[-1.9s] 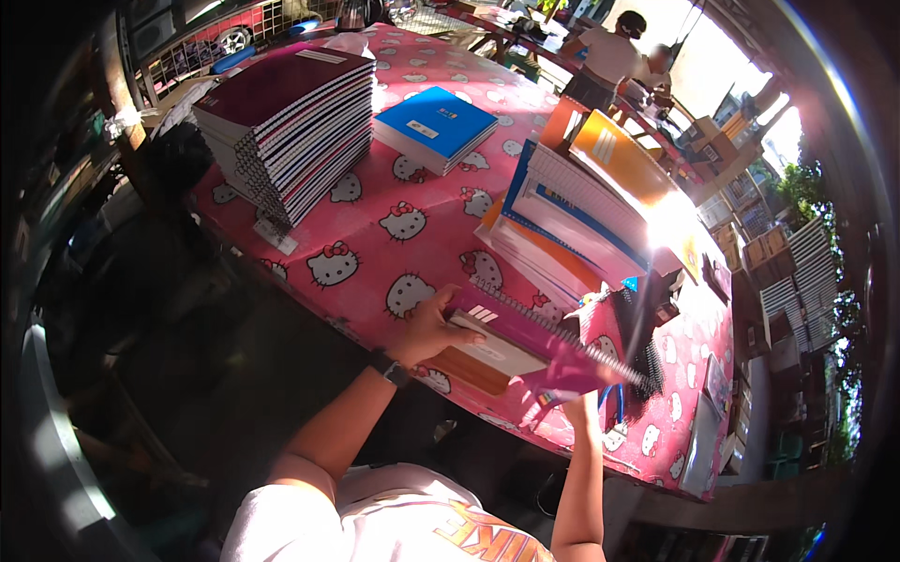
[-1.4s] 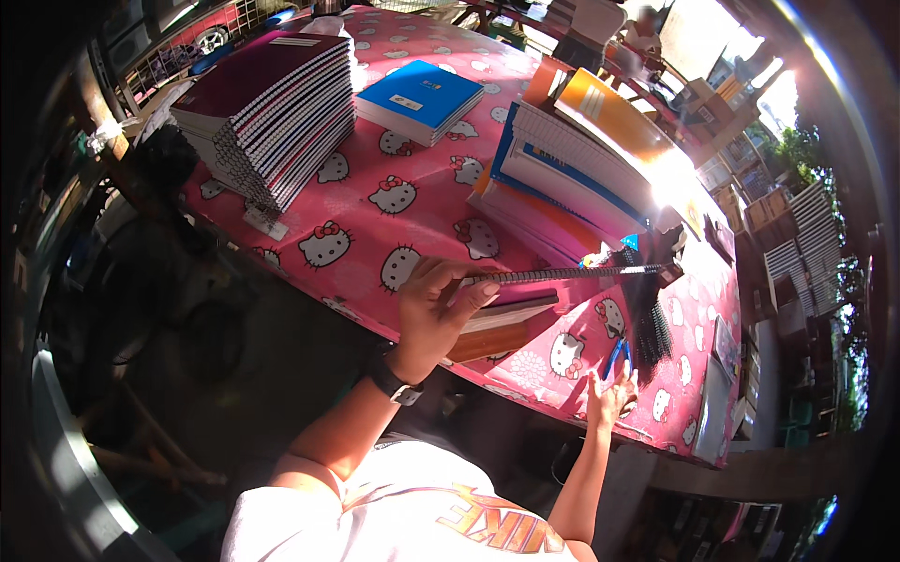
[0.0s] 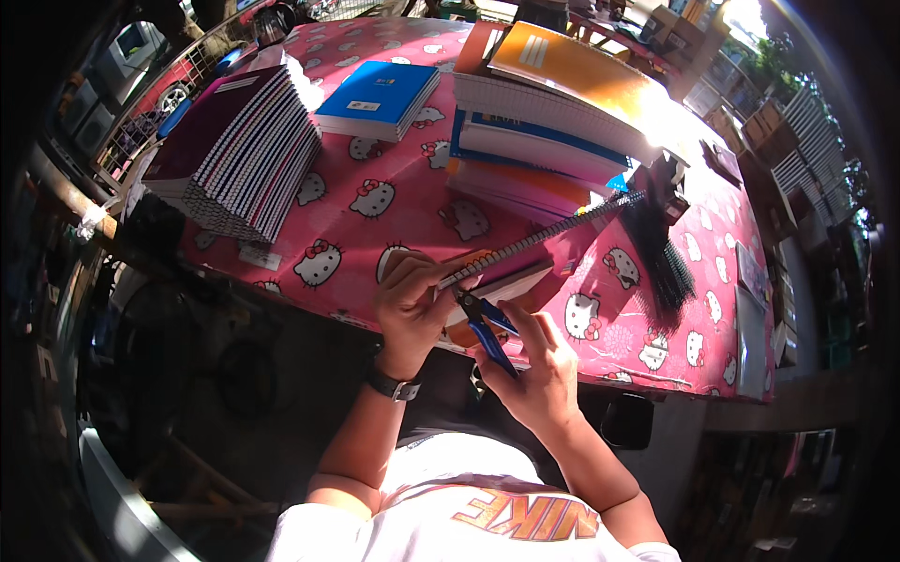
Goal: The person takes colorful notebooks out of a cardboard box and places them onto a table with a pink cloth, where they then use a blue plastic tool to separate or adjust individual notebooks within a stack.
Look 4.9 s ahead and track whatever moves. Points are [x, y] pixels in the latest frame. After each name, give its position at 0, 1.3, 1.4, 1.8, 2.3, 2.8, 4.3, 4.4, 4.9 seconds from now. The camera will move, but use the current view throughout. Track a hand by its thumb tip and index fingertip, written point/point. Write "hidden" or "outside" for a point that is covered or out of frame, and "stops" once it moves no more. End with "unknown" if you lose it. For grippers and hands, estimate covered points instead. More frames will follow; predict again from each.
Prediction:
purple spiral notebook: [541, 253] [356, 235] [354, 228] [347, 226] stops
blue-handled cutting pliers: [487, 323] [615, 319] [619, 319] [629, 325] stops
orange notebook: [584, 81] [584, 81] [584, 81] [584, 81] [488, 265] [501, 232] [470, 279] [474, 275] [470, 268]
left hand: [466, 282]/[457, 268] [360, 307]/[365, 275] [369, 300]/[371, 266] [390, 296]/[370, 266] [364, 242]/[378, 196] [417, 249]/[414, 234] [599, 374]/[599, 306] [602, 355]/[586, 325] [597, 334]/[595, 318]
right hand: [488, 352]/[511, 304] [606, 330]/[630, 312] [612, 322]/[633, 309] [675, 137]/[668, 138] [633, 225]/[628, 210] [571, 256]/[567, 236] [633, 255]/[637, 248] [640, 247]/[646, 238] [694, 247]/[696, 231]

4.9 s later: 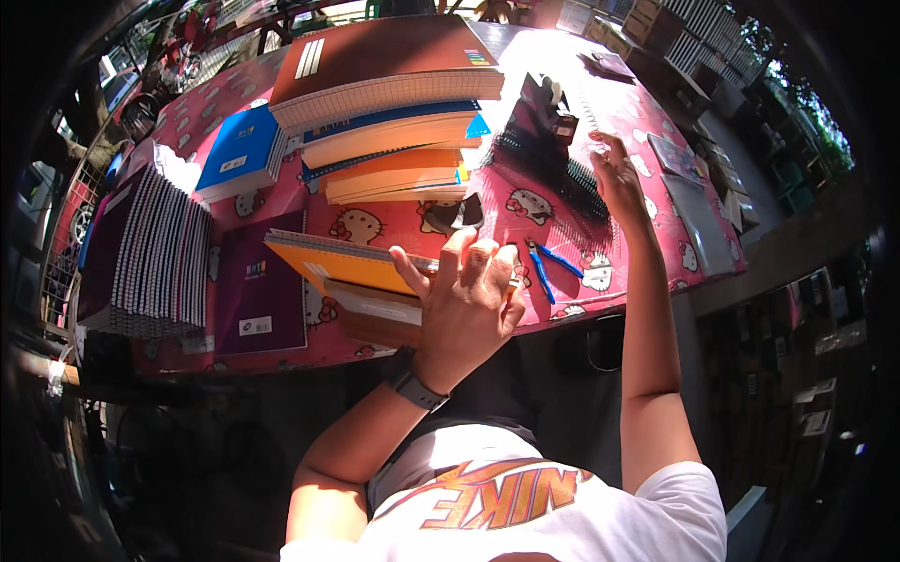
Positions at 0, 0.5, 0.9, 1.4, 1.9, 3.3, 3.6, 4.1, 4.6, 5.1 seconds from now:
black spiral coil: [593, 126] [578, 307] [527, 313] [523, 331] [512, 320] [510, 282] [518, 280] [513, 284] [541, 308] [568, 332]
left hand: [514, 286]/[505, 272] [496, 297]/[508, 277] [487, 322]/[492, 313] [475, 337]/[490, 334] [477, 330]/[492, 326] [503, 286]/[504, 265] [489, 288]/[482, 273] [493, 292]/[482, 280] [526, 298]/[523, 283] [512, 307]/[504, 291]
right hand: [594, 157]/[591, 140] [577, 303]/[552, 268] [534, 323]/[522, 308] [532, 337]/[524, 323] [532, 320]/[520, 310] [514, 288]/[515, 273] [517, 287]/[526, 269] [514, 289]/[516, 272] [497, 212]/[513, 191] [451, 244]/[472, 195]

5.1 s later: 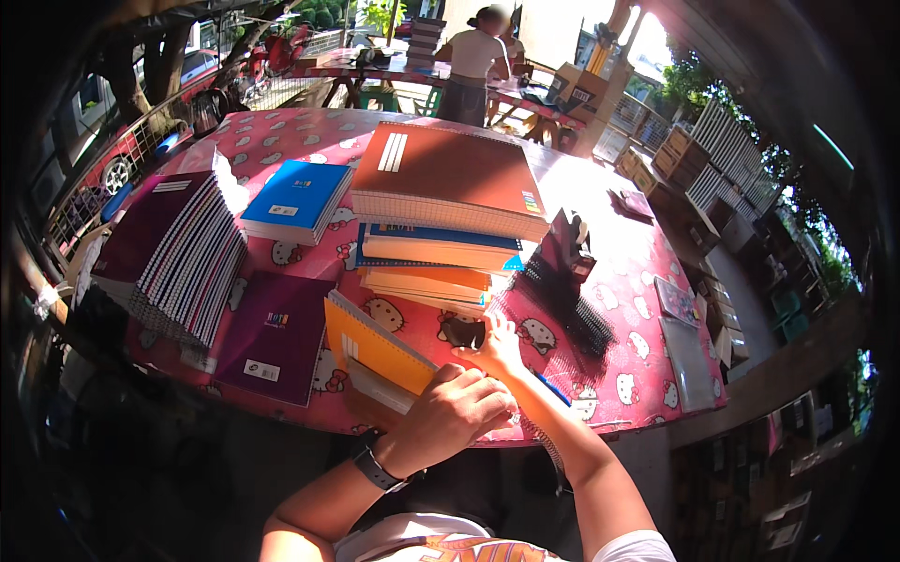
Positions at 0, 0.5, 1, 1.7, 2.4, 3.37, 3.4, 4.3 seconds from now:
orange notebook: [387, 358] [389, 358] [392, 361] [370, 362] [368, 356] [376, 353] [377, 354] [415, 395]
black spiral coil: [550, 450] [553, 457] [552, 466] [558, 444] [559, 439] [538, 432] [539, 434] [518, 427]
black curved rubber pad: [464, 333] [503, 385] [548, 444] [553, 405] [518, 394] [512, 393] [512, 395] [486, 388]
left hand: [507, 422]/[503, 409] [505, 420]/[504, 408] [508, 424]/[508, 406] [490, 415]/[473, 396] [482, 405]/[470, 389] [486, 404]/[479, 401] [485, 402]/[480, 400] [451, 404]/[428, 379]
right hand: [455, 354]/[484, 313] [485, 398]/[481, 365] [585, 440]/[533, 429] [629, 399]/[538, 392] [553, 397]/[507, 381] [556, 399]/[511, 373] [555, 400]/[510, 374] [520, 389]/[489, 373]

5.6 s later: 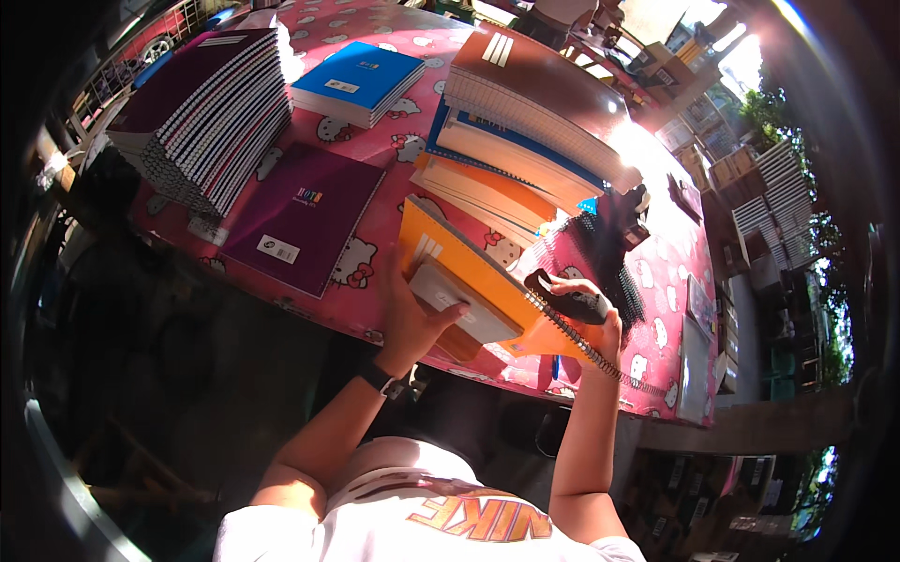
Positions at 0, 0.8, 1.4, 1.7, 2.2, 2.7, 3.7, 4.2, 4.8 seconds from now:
black spiral coil: [588, 351] [571, 373] [563, 349] [567, 360] [576, 358] [544, 325] [526, 293] [519, 285] [512, 286]
black curved rubber pad: [568, 299] [542, 298] [547, 285] [559, 302] [566, 289] [534, 259] [494, 212] [501, 215] [534, 263]
left hand: [462, 305]/[401, 246] [497, 299]/[494, 271] [500, 304]/[494, 277] [494, 307]/[487, 278] [500, 299]/[492, 247] [453, 238]/[427, 164] [437, 209]/[443, 180] [429, 218]/[427, 184] [439, 315]/[418, 286]
right hand: [618, 307]/[558, 279] [583, 323]/[532, 276] [597, 319]/[532, 284] [587, 346]/[528, 295] [588, 318]/[534, 279] [543, 267]/[507, 256] [525, 217]/[491, 226] [498, 228]/[482, 228] [532, 345]/[568, 319]

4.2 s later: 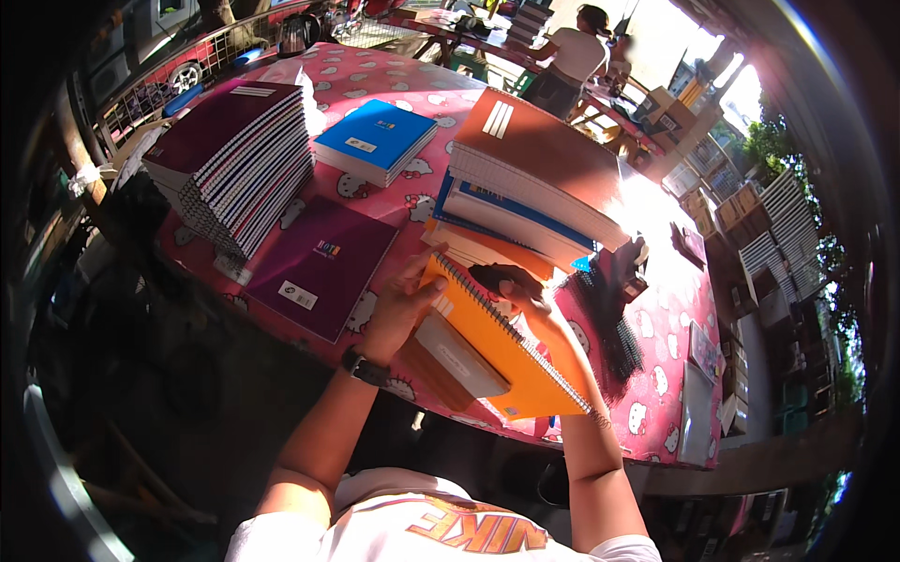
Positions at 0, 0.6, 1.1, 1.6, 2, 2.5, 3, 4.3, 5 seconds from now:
blue-handled cutting pliers: [562, 390] [562, 390] [580, 393] [524, 414] [497, 397] [494, 410] [567, 407] [549, 394] [551, 392]
orange notebook: [499, 344] [502, 349] [509, 345] [512, 344] [514, 344] [520, 341] [402, 240] [321, 262] [321, 259]
black spiral coil: [520, 340] [515, 341] [527, 339] [528, 335] [527, 334] [530, 332] [374, 171] [268, 245] [274, 243]
black curved rubber pad: [501, 278] [520, 323] stops
left hand: [440, 278]/[440, 246] [447, 365]/[429, 337] [444, 345]/[439, 325] [441, 345]/[438, 328] [435, 341]/[440, 322] [437, 347]/[436, 331] [274, 254]/[276, 240] [306, 260]/[304, 230] [373, 290]/[363, 254]
right hand: [503, 287]/[489, 287] [535, 396]/[571, 372] [555, 403]/[581, 389] [477, 447]/[487, 403] [462, 423]/[476, 379] [474, 424]/[457, 392] [550, 416]/[572, 402] [533, 409]/[549, 394] [540, 409]/[557, 398]

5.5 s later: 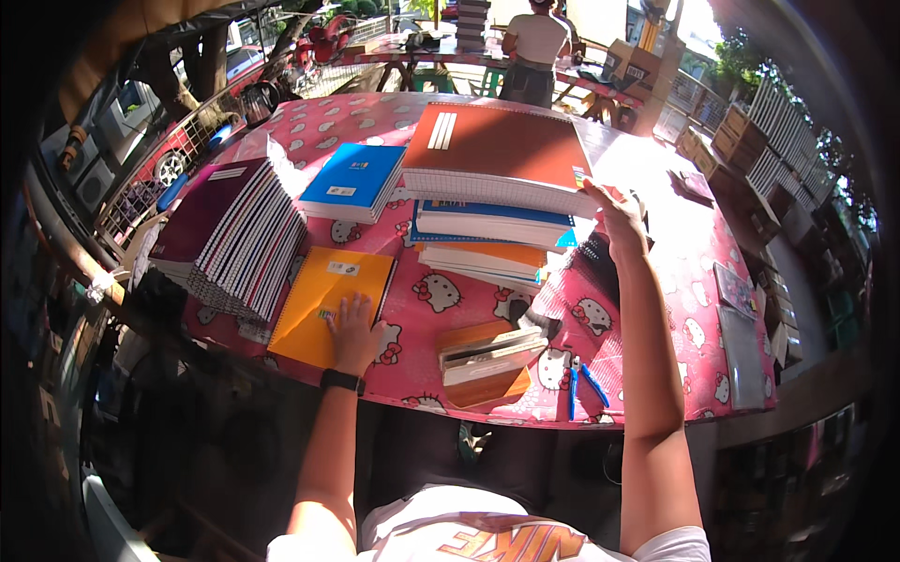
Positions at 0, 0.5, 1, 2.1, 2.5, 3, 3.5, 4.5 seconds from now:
brown notebook: [499, 148] [558, 136] [487, 268] [474, 349] [470, 355] [471, 337] [476, 340] [459, 350]
black spiral coil: hidden hidden hidden hidden hidden [627, 409] [580, 409] [548, 428]
left hand: [382, 324]/[366, 297] [415, 249]/[392, 204] [399, 299]/[378, 257] [409, 312]/[403, 292] [402, 277]/[393, 245] [557, 433]/[553, 364] [550, 408]/[563, 373] [512, 423]/[529, 418]
right hand: [585, 179]/[589, 189] [642, 182]/[644, 176] [582, 318]/[585, 309] [520, 426]/[517, 409] [594, 321]/[594, 309] [627, 386]/[630, 364] [581, 428]/[583, 395] [562, 436]/[559, 422]

